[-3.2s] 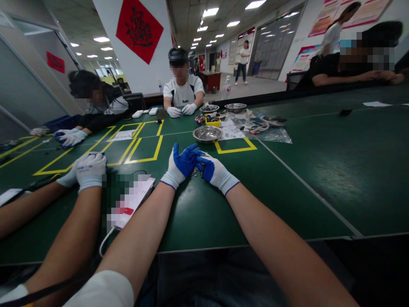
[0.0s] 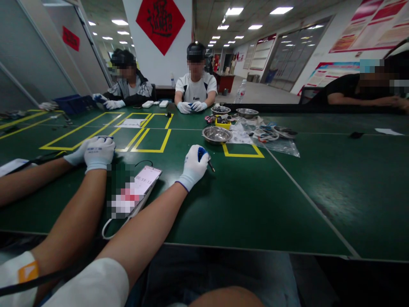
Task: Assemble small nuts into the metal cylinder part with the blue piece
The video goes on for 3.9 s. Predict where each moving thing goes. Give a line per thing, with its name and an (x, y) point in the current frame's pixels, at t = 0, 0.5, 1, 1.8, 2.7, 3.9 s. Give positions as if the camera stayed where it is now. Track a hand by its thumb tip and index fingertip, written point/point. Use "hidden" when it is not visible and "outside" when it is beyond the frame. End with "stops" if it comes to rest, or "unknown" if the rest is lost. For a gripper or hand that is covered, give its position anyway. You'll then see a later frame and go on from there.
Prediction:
thin dark metal tool: (210, 165) (211, 165) (206, 157) (201, 156) (202, 157) hidden
left hand: (205, 154)/(205, 154) (205, 154)/(205, 153) (200, 148)/(198, 147) (193, 148)/(193, 148) (193, 147)/(194, 148) (203, 157)/(201, 147)

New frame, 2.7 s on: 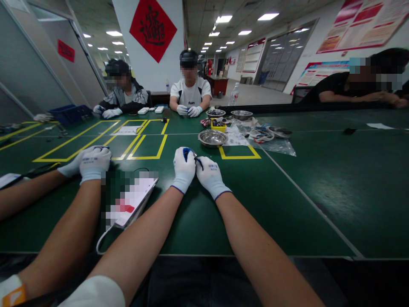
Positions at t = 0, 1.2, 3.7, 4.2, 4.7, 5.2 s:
dark metal cylinder part: hidden (199, 163) (197, 156) stops
left hand: (189, 153)/(190, 153) (200, 162)/(197, 152) (200, 158)/(196, 149) (199, 158)/(195, 148) (199, 158)/(198, 152) (199, 158)/(197, 154)

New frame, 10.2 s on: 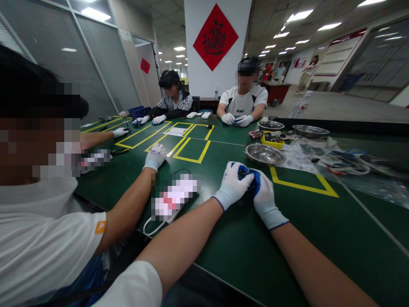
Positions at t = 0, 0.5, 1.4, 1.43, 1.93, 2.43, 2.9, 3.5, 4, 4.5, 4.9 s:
dark metal cylinder part: (245, 173) (248, 172) (248, 176) (248, 175) (252, 178) (250, 177) (249, 179) (251, 184) (250, 185) (255, 179) (257, 177)
left hand: (250, 175)/(246, 173) (252, 178)/(249, 174) (252, 179)/(250, 176) (252, 179)/(251, 176) (246, 176)/(244, 164) (234, 170)/(233, 164) (220, 161)/(219, 156) (187, 147)/(175, 145) (183, 148)/(169, 147) (230, 162)/(214, 158) (246, 190)/(245, 186)
right hand: (253, 174)/(246, 171) (255, 172)/(246, 173) (257, 170)/(247, 173) (257, 170)/(247, 173) (257, 170)/(249, 170) (254, 167)/(246, 170) (254, 170)/(246, 172) (253, 180)/(248, 178) (251, 182)/(246, 180) (262, 171)/(252, 175) (267, 168)/(254, 172)

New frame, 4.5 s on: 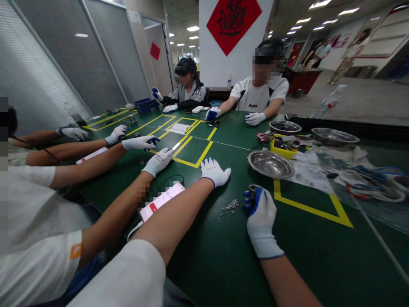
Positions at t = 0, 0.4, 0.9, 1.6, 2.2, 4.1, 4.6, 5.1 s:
dark metal cylinder part: (253, 194) (256, 192) (257, 193) (257, 193) (211, 129) hidden hidden hidden
left hand: (230, 169)/(215, 161) (243, 205)/(243, 198) (235, 171)/(249, 180) (263, 203)/(261, 188) (217, 132)/(216, 128) (240, 169)/(241, 167) (234, 183)/(243, 175) (228, 194)/(236, 193)
right hand: (262, 188)/(251, 188) (268, 186)/(254, 185) (267, 186)/(254, 184) (266, 193)/(262, 183) (278, 194)/(268, 186) (247, 187)/(264, 178) (254, 187)/(257, 182) (249, 192)/(250, 191)

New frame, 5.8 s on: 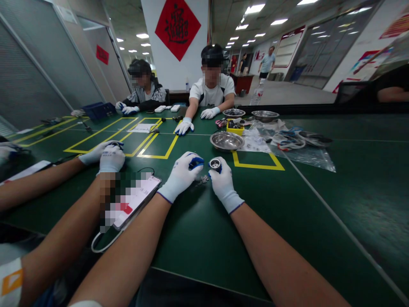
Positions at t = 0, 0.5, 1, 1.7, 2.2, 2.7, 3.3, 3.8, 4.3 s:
left hand: (200, 167)/(202, 163) (209, 169)/(210, 170) (209, 172)/(206, 175) (195, 165)/(203, 161) (200, 178)/(206, 177) (198, 170)/(201, 168) (209, 169)/(212, 166) (208, 169)/(206, 168) (196, 173)/(204, 167)

